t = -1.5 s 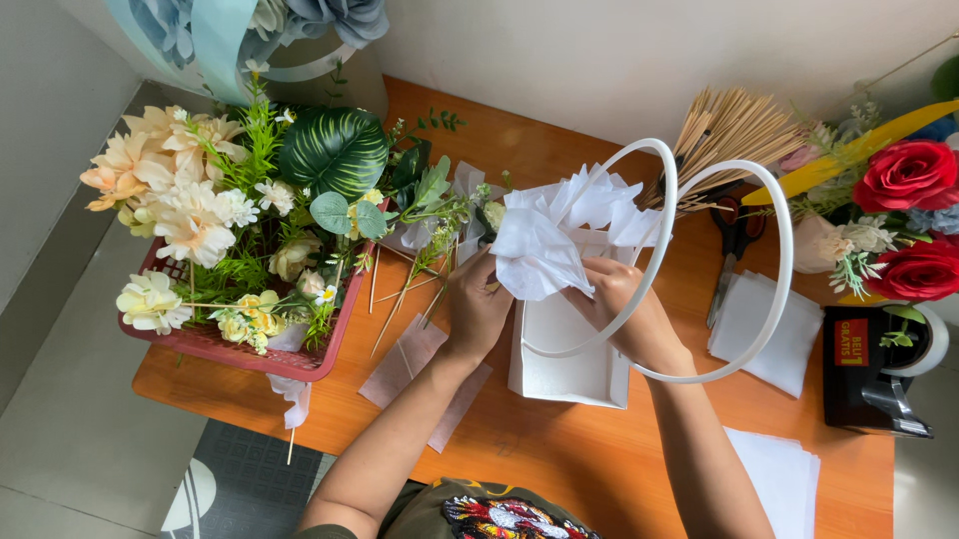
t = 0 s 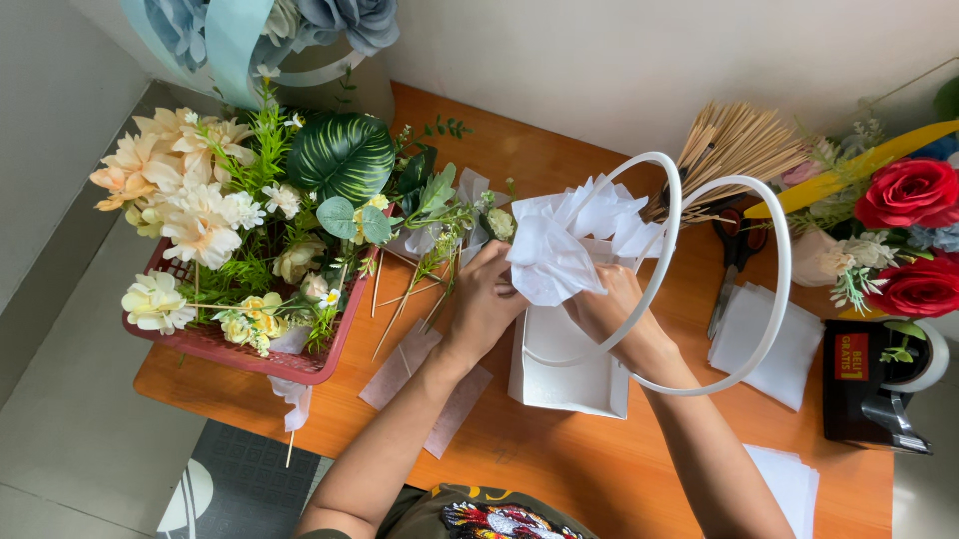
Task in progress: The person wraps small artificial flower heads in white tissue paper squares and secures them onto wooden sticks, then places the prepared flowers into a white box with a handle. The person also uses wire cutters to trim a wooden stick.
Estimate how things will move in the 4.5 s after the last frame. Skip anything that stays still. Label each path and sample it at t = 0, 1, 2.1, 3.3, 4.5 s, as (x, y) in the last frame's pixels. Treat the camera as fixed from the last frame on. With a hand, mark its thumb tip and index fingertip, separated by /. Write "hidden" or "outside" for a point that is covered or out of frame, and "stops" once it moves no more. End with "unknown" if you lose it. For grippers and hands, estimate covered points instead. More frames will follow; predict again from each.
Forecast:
white tissue flower on a stick: (550, 262) (524, 276) (535, 259) (518, 241) (524, 233)
left hand: (533, 285)/(529, 266) (534, 275)/(525, 271) (537, 264)/(531, 261) (506, 225)/(509, 252) (527, 237)/(526, 250)
right hand: (571, 283)/(578, 290) (574, 282)/(563, 286) (577, 288)/(568, 283) (537, 263)/(542, 267) (540, 261)/(545, 268)

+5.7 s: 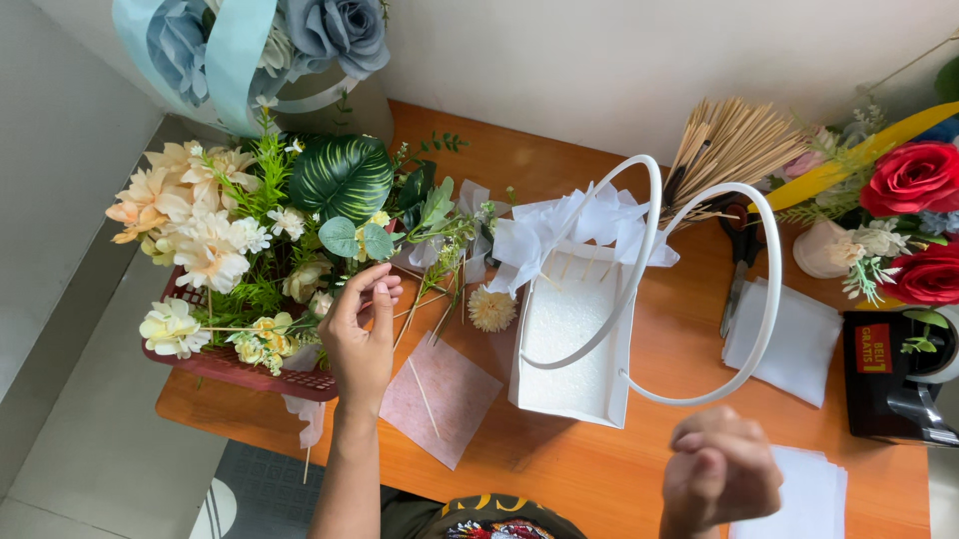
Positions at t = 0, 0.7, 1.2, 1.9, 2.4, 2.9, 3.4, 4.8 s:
white box with ring handles: (575, 332) (614, 316) (625, 304) stops
white tissue flower on a stick: hidden (477, 258) (477, 258) (484, 255) (489, 265) (481, 260) (467, 261) (486, 290)
left hand: (379, 285)/(390, 270) (429, 296)/(436, 283) (442, 303)/(440, 290) (419, 305)/(417, 282) (476, 291)/(474, 278) (474, 281)/(467, 276) (487, 291)/(486, 279) (482, 307)/(473, 305)
right hand: (713, 452)/(694, 442) (566, 383)/(567, 390) (475, 371)/(467, 358) (484, 285)/(496, 269) (513, 288)/(518, 274) (521, 291)/(516, 280) (480, 306)/(481, 293) (492, 310)/(487, 309)

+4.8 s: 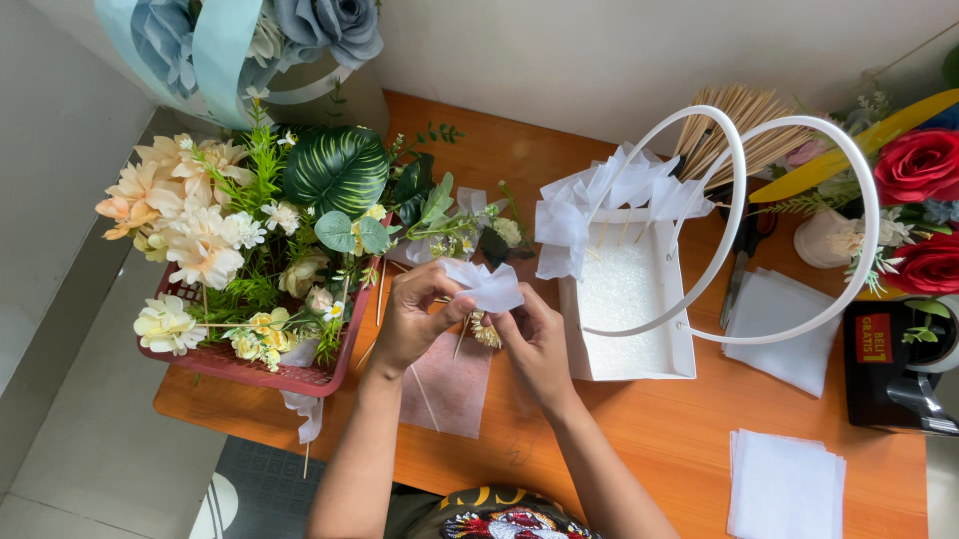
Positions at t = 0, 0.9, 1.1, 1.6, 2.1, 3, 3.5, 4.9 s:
white tissue flower on a stick: (484, 286) (483, 292) (479, 286) (478, 288) (473, 305) (498, 289) (500, 286) (491, 301)
left hand: (480, 303)/(471, 301) (478, 308)/(464, 304) (461, 279)/(449, 287) (451, 272)/(436, 283) (451, 272)/(473, 261) (426, 261)/(477, 217) (523, 298)/(539, 308) (460, 346)/(487, 242)
right hand: (491, 306)/(486, 306) (492, 307)/(490, 324) (487, 307)/(486, 319) (464, 339)/(471, 316) (471, 319)/(471, 339) (503, 313)/(495, 318) (510, 312)/(503, 318) (500, 318)/(491, 336)

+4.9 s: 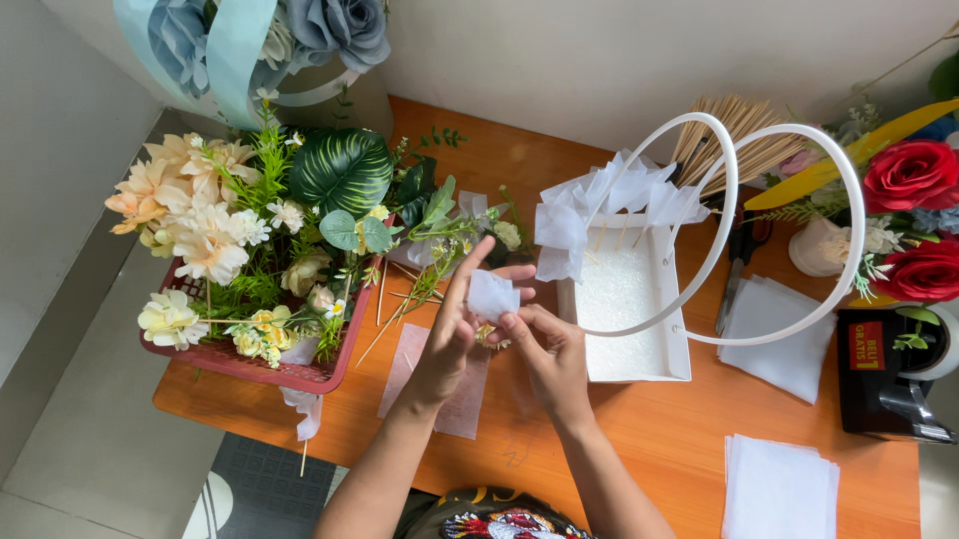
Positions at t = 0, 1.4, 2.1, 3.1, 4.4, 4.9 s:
white tissue flower on a stick: (491, 296) (560, 260) (563, 244) (568, 251) stops
left hand: (461, 336)/(488, 240) (587, 288)/(579, 277) (559, 273)/(560, 246) (559, 266)/(541, 231) (411, 299)/(414, 278) (419, 313)/(449, 291)
right hand: (499, 314)/(490, 331) (631, 303)/(624, 296) (592, 276)/(591, 273) (589, 282)/(594, 281) (532, 368)/(521, 362) (459, 287)/(473, 296)

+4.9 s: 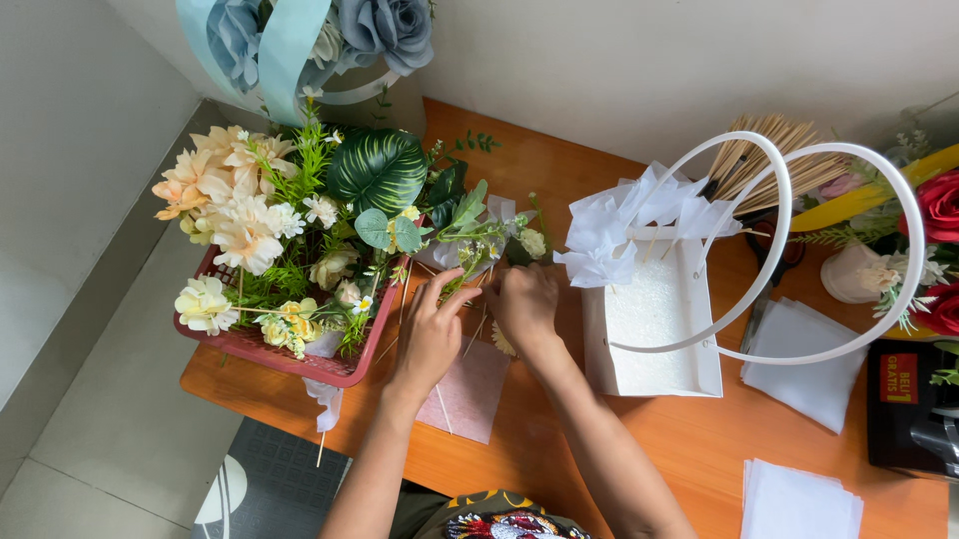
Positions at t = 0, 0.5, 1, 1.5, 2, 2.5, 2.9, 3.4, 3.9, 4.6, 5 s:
white tissue flower on a stick: (501, 213) (508, 247) (520, 253) (489, 279) (511, 287) (522, 286) (524, 286) (522, 298) (514, 291) (483, 249) (524, 231)
left hand: (446, 314)/(478, 294) (444, 305)/(466, 269) (473, 302)/(474, 281) (451, 265)/(454, 253) (530, 334)/(523, 314) (538, 305)/(536, 303) (503, 298)/(517, 315) (445, 270)/(521, 256) (525, 308)/(523, 313) (516, 293)/(520, 288) (554, 320)/(544, 315)
right hand: (485, 290)/(499, 300) (506, 285)/(509, 289) (518, 302)/(517, 290) (516, 325)/(512, 309) (536, 320)/(524, 319) (524, 327)/(522, 321) (527, 317)/(525, 327) (527, 323)/(526, 336) (522, 327)/(514, 329) (536, 342)/(528, 323) (555, 330)/(560, 324)

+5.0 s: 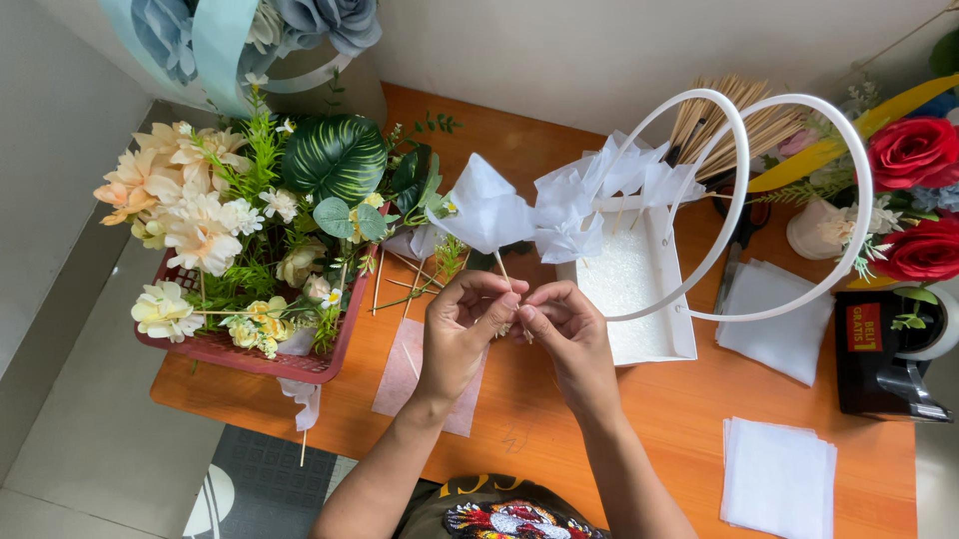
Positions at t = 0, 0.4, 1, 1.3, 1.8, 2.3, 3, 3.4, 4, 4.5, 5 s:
white tissue flower on a stick: (484, 210) (486, 184) (545, 203) (552, 205) (535, 198) (537, 198) (558, 191) (645, 224) (628, 248) (562, 214) (567, 232)
black wire cutters: hidden hidden hidden hidden (748, 165) (784, 151) outside (686, 408) (562, 380) (568, 389) (566, 371)
left hand: (520, 297)/(510, 292) (505, 291)/(500, 265) (550, 316)/(547, 271) (552, 314)/(551, 271) (538, 307)/(536, 267) (537, 310)/(538, 284) (550, 311)/(563, 300) (599, 382)/(629, 352) (552, 353)/(558, 345) (530, 323)/(543, 309) (535, 347)/(548, 320)
right hand: (523, 307)/(529, 301) (592, 398)/(573, 376) (769, 204)/(769, 193) (736, 172)/(745, 172) (769, 150)/(775, 156) (883, 161)/(883, 173) outside (811, 460)/(819, 444) (613, 409)/(573, 367) (549, 415)/(529, 362) (548, 377)/(543, 356)

